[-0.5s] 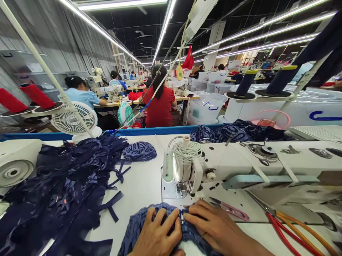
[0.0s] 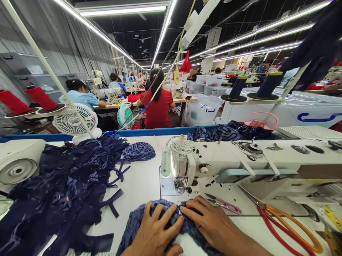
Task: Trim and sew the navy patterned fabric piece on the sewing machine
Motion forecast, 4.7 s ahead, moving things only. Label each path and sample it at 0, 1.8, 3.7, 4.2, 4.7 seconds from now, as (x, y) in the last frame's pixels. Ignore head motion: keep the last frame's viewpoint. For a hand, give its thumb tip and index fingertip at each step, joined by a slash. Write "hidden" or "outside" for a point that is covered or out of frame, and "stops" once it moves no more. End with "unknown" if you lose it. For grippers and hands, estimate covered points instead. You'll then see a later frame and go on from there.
navy patterned fabric piece: (179, 220) (187, 220) (228, 245) (228, 249) (203, 245)
pink thread snips: (224, 204) (224, 204) hidden hidden (236, 233)
left hand: (184, 248)/(182, 218) (168, 210)/(171, 204) (204, 244)/(189, 219) (203, 245)/(190, 220) (186, 232)/(186, 214)
right hand: (200, 217)/(180, 209) (194, 142)/(178, 139) unknown

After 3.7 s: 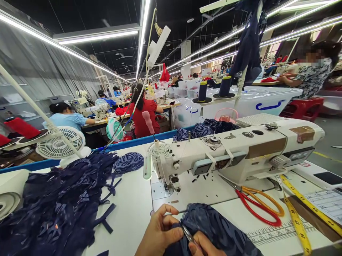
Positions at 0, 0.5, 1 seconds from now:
navy patterned fabric piece: (206, 228) (207, 231) (190, 235)
left hand: (184, 231)/(176, 215) (185, 232)/(177, 215) (175, 228)/(175, 212)

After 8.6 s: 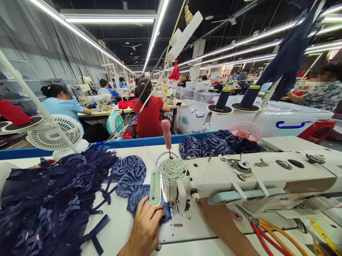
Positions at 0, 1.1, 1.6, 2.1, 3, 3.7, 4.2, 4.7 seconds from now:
small navy fabric tab: hidden (177, 229) (172, 220) (173, 220) hidden hidden hidden hidden
left hand: (153, 218)/(165, 215) (173, 228)/(175, 225) (167, 222)/(167, 229) (165, 219)/(166, 225) (161, 215)/(163, 220) (159, 218)/(170, 215) (162, 218)/(170, 217) (164, 214)/(168, 212)
right hand: (208, 205)/(202, 203) (175, 220)/(180, 222) (178, 217)/(175, 219) (176, 218)/(177, 226) (183, 220)/(174, 218) (184, 220)/(170, 214) (184, 220)/(171, 214) (188, 217)/(177, 214)

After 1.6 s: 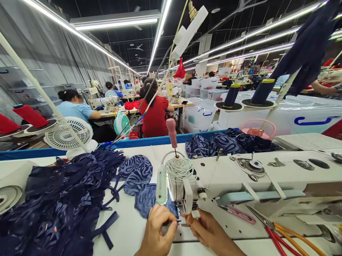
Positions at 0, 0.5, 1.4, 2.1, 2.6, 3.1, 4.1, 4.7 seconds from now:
left hand: (174, 221)/(174, 228) (172, 218)/(174, 225) (168, 215)/(171, 219) (167, 217)/(178, 214) (170, 217)/(177, 216) (171, 213)/(176, 212) (166, 207)/(172, 200) (167, 206)/(177, 205)
right hand: (185, 216)/(182, 219) (184, 218)/(185, 226) (191, 220)/(181, 218) (192, 220)/(177, 213) (192, 221)/(178, 214) (196, 218)/(185, 213) (196, 218)/(190, 220) (201, 209)/(193, 210)

